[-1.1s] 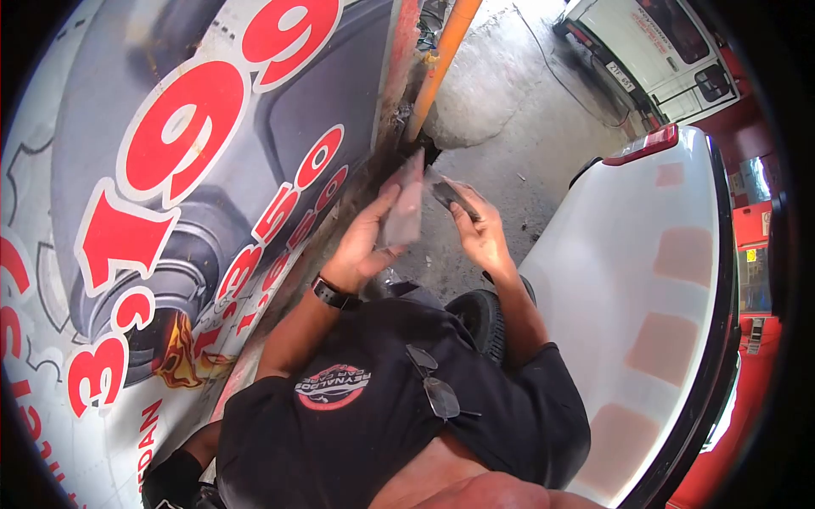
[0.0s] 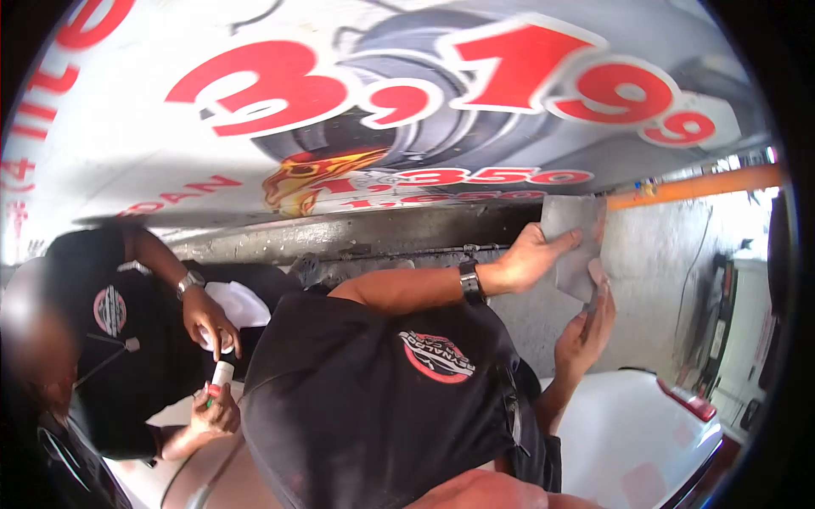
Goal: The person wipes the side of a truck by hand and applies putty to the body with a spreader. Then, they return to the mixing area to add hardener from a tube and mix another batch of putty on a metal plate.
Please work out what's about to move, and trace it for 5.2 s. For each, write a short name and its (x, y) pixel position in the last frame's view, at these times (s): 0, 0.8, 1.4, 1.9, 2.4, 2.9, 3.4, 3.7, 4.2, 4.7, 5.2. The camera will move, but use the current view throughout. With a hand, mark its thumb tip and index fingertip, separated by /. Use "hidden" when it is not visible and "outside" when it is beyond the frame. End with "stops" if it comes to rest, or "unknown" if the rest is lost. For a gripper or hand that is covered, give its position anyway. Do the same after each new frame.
large metal putty mixing plate: (572, 232) (579, 250) (584, 262) (584, 268) (585, 272) (585, 273) (581, 283) (573, 267) (561, 309) (562, 282) (536, 281)
small metal putty spreader: (577, 280) hidden hidden hidden hidden hidden hidden (576, 314) (584, 326) (588, 302) (561, 297)
left hand: (579, 230)/(589, 234) (590, 245)/(589, 255) (591, 260)/(590, 266) (592, 267)/(588, 276) (592, 270)/(590, 277) (590, 272)/(589, 275) (584, 280)/(578, 287) (581, 265)/(584, 272) (567, 305)/(569, 302) (569, 277)/(567, 275) (545, 272)/(542, 271)
right hand: (591, 311)/(605, 284) (577, 295)/(579, 289) (572, 305)/(576, 301) (572, 310)/(577, 302) (572, 309)/(576, 304) (569, 313)/(576, 306) (565, 324)/(572, 317) (573, 330)/(581, 316) (590, 343)/(584, 317) (513, 373)/(512, 366) (482, 407)/(482, 402)

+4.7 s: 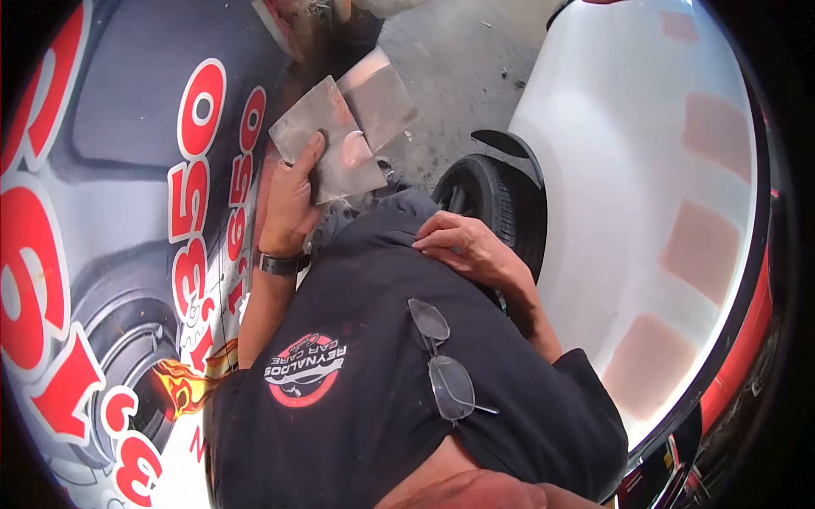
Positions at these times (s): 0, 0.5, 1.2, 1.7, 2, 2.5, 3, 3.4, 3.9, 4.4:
large metal putty mixing plate: (327, 141) (331, 160) (301, 170) (288, 162) (294, 159) (273, 169) (278, 176) (288, 178) (391, 65) (509, 129)
small metal putty spreader: (378, 98) (371, 120) (332, 124) (318, 111) (326, 109) (297, 116) (298, 124) (312, 128) (446, 34) (550, 130)
small black rubber squeegee: hidden hidden hidden hidden hidden (339, 242) (352, 240) (410, 200) (630, 325) (596, 334)
left hand: (317, 136)/(326, 123) (317, 151)/(325, 141) (285, 162)/(293, 151) (272, 155)/(284, 143) (280, 155)/(290, 141) (257, 168)/(268, 152) (262, 174)/(271, 160) (272, 173)/(282, 159) (376, 49)/(395, 46) (477, 158)/(522, 119)
right hand: (429, 252)/(421, 244) (469, 277)/(466, 269) (420, 243)/(412, 234) (394, 238)/(393, 242) (357, 248)/(359, 240) (343, 255)/(338, 242) (353, 250)/(355, 237) (414, 215)/(405, 214) (637, 341)/(625, 302) (586, 353)/(592, 327)

